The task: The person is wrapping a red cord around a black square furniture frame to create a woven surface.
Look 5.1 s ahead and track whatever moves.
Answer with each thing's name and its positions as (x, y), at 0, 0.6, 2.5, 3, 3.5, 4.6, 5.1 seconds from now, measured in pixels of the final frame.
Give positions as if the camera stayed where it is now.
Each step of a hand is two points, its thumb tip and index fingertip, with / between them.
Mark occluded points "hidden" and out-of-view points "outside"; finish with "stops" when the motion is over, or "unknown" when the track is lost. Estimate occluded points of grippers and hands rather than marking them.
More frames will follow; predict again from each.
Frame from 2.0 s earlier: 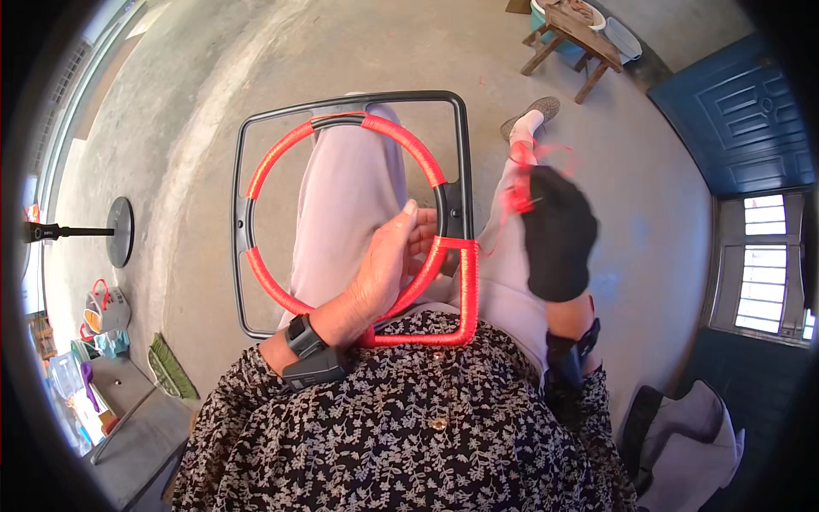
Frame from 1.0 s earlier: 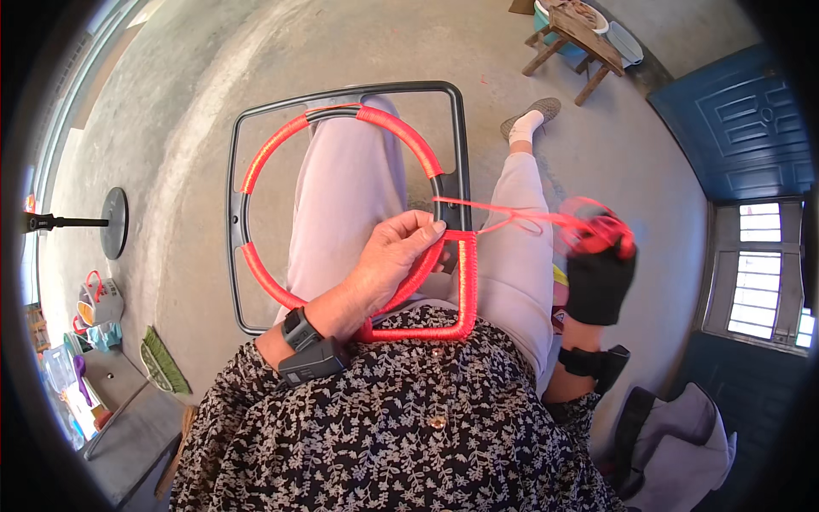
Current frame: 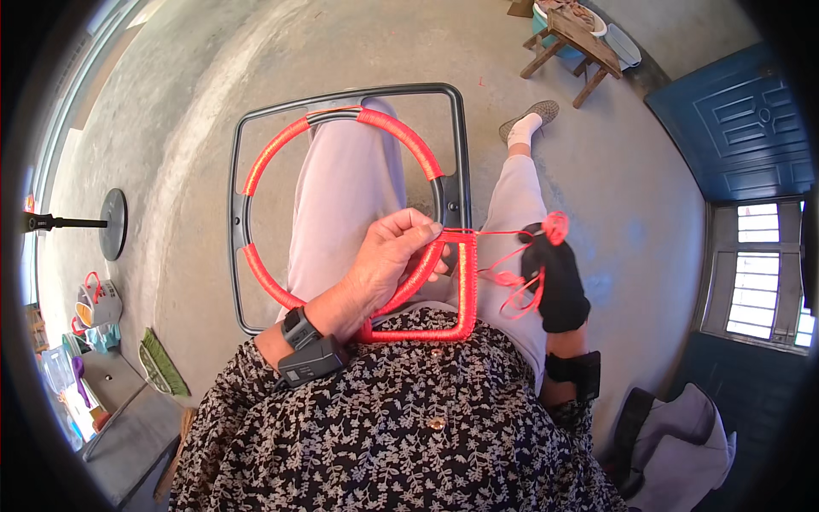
red cord bundle: (537, 250) (547, 256) (607, 245) (495, 243) (508, 231) (454, 181) (459, 197)
left hand: (434, 222)/(435, 231) (420, 226)/(430, 227) (431, 226)/(426, 217) (428, 212)/(432, 217) (436, 220)/(440, 230) (416, 203)/(435, 212) (435, 223)/(455, 216)
right hand: (537, 240)/(529, 244) (546, 265)/(541, 251) (614, 240)/(605, 229) (488, 237)/(475, 246) (532, 204)/(522, 223) (445, 241)/(439, 204) (444, 243)/(434, 240)

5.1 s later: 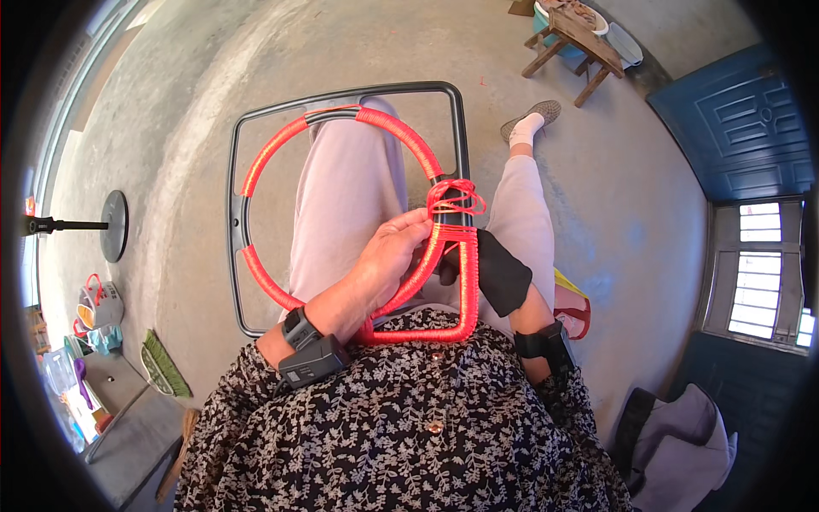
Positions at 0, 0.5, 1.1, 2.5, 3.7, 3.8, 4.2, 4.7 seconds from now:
red cord bundle: (454, 198) (572, 212) (497, 232) (488, 240) (493, 226) stops
left hand: (431, 225)/(450, 218) (421, 214)/(437, 221) (428, 221)/(432, 213) (429, 222)/(430, 226) stops
right hand: (441, 245)/(431, 242) (578, 219)/(574, 209) (488, 237)/(478, 220) (478, 238)/(470, 246) (473, 226)/(468, 233) stops

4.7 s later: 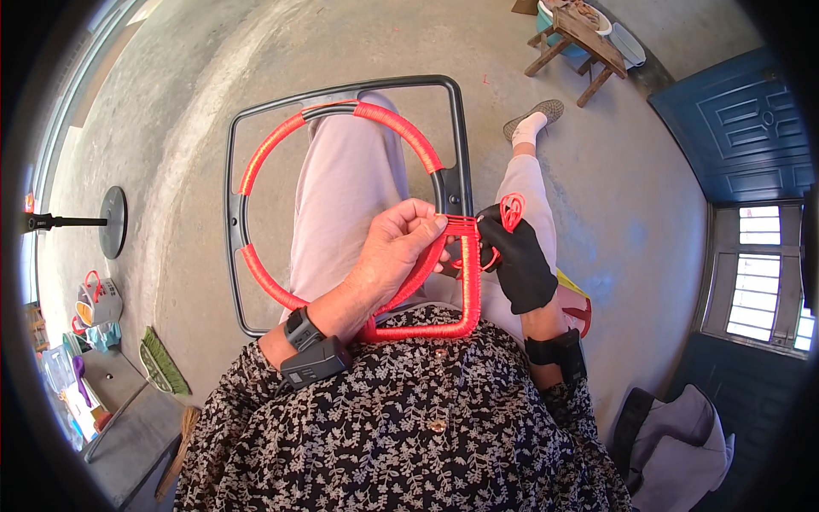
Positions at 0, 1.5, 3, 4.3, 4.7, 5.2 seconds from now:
black square frame with red-wrapped ring: (348, 207) (347, 207) (348, 205) (356, 206) (362, 207) (373, 204)
red cord bundle: (508, 220) (508, 218) (515, 217) (551, 237) (595, 262) (574, 248)
right hand: (484, 220)/(481, 232) (485, 218)/(478, 228) (484, 221)/(480, 222) (566, 218)/(559, 211) (631, 244)/(630, 244) (613, 241)/(608, 224)

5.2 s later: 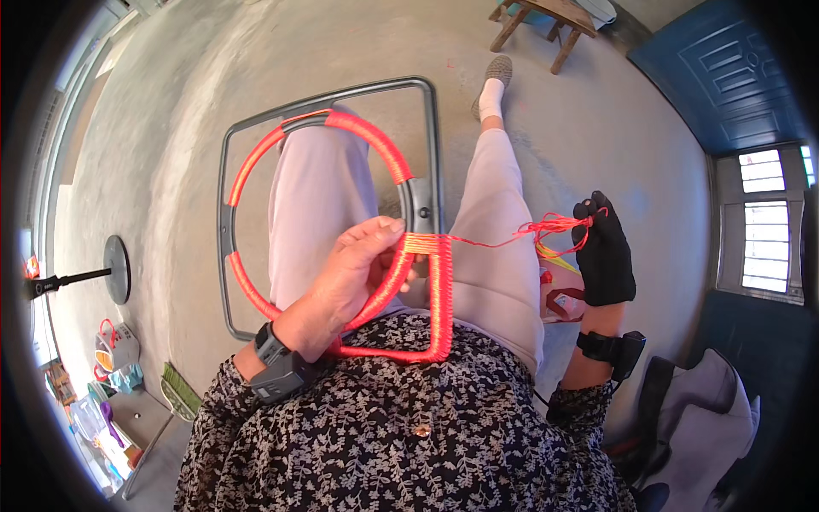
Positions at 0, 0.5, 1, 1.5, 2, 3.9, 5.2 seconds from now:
black square frame with red-wrapped ring: (328, 223) (316, 222) (293, 219) stops
red cord bundle: (559, 227) (572, 230) (518, 242) (506, 243) (509, 242) (513, 257) (495, 251)
left hand: (399, 226)/(405, 234) (392, 217)/(391, 209) (494, 258)/(495, 237) (478, 232)/(481, 251) (468, 225)/(475, 231) (472, 251)/(471, 249) (454, 203)/(452, 193)
right hand: (600, 214)/(592, 195) (630, 210)/(620, 189) (573, 202)/(551, 177) (558, 209)/(553, 184) (561, 217)/(553, 194) (531, 232)/(535, 231) (499, 253)/(495, 244)

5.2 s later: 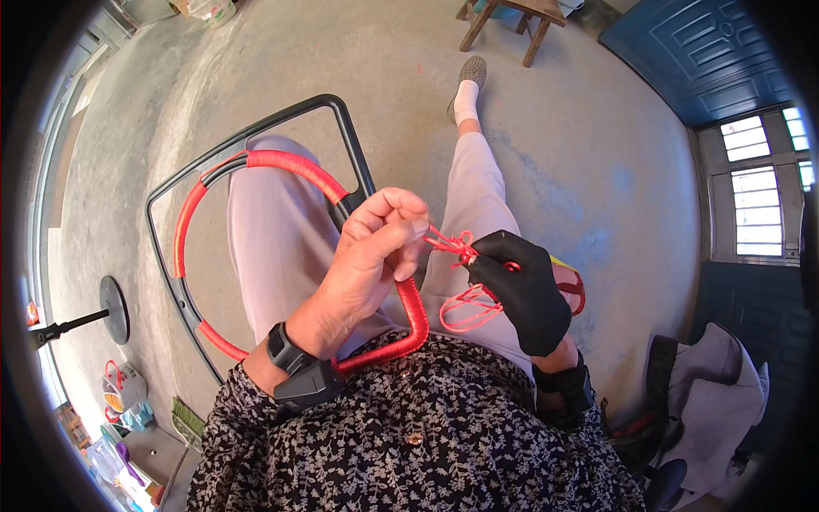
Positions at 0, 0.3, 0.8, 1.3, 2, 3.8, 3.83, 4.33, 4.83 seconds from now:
red cord bundle: (468, 266) (473, 262) (463, 264) (485, 258) (489, 272) (497, 265) (497, 265) (514, 258) (507, 256)
left hand: (422, 226)/(419, 216) (437, 242)/(436, 235) (442, 257)/(443, 254) (413, 242)/(417, 244) (463, 266)/(465, 250) (475, 247)/(474, 249) (476, 251)/(476, 253) (462, 241)/(464, 244) (460, 222)/(468, 203)
right hand: (473, 267)/(469, 258) (479, 261)/(476, 252) (475, 268)/(473, 254) (520, 247)/(517, 234) (510, 256)/(513, 252) (506, 268)/(501, 243) (506, 268)/(501, 244) (514, 254)/(523, 232) (504, 271)/(517, 234)

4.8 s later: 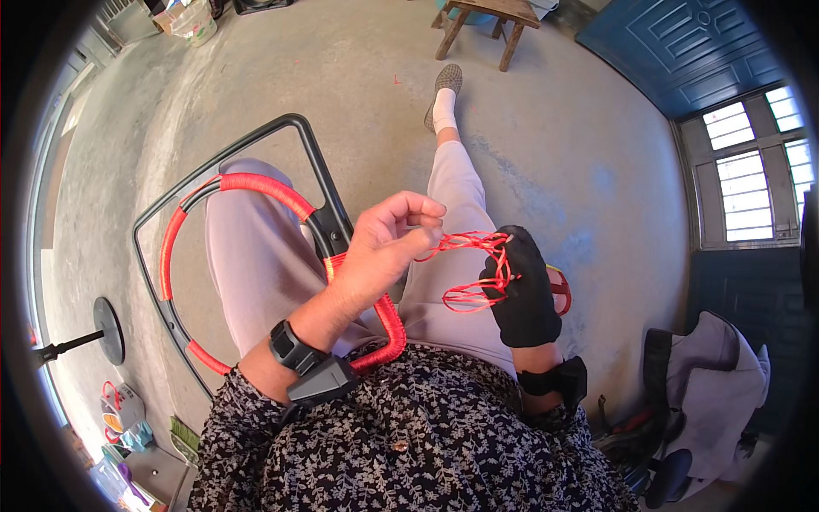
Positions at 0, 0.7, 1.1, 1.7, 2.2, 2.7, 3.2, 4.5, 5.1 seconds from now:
red cord bundle: (482, 262) (509, 253) (500, 259) (486, 262) (475, 269) (482, 266) (459, 270) (476, 260) (460, 266)
left hand: (432, 232)/(439, 212) (387, 186)/(400, 186) (440, 235)/(438, 224) (451, 247)/(453, 252) (448, 241)/(460, 222) (444, 243)/(446, 244) (449, 243)/(446, 241) (437, 245)/(434, 218) (447, 259)/(448, 260)
right hand: (482, 277)/(493, 240) (517, 255)/(521, 240) (519, 254)/(520, 239) (498, 257)/(502, 248) (486, 280)/(494, 270) (484, 277)/(491, 258) (470, 257)/(465, 246) (487, 273)/(482, 243) (469, 256)/(463, 253)

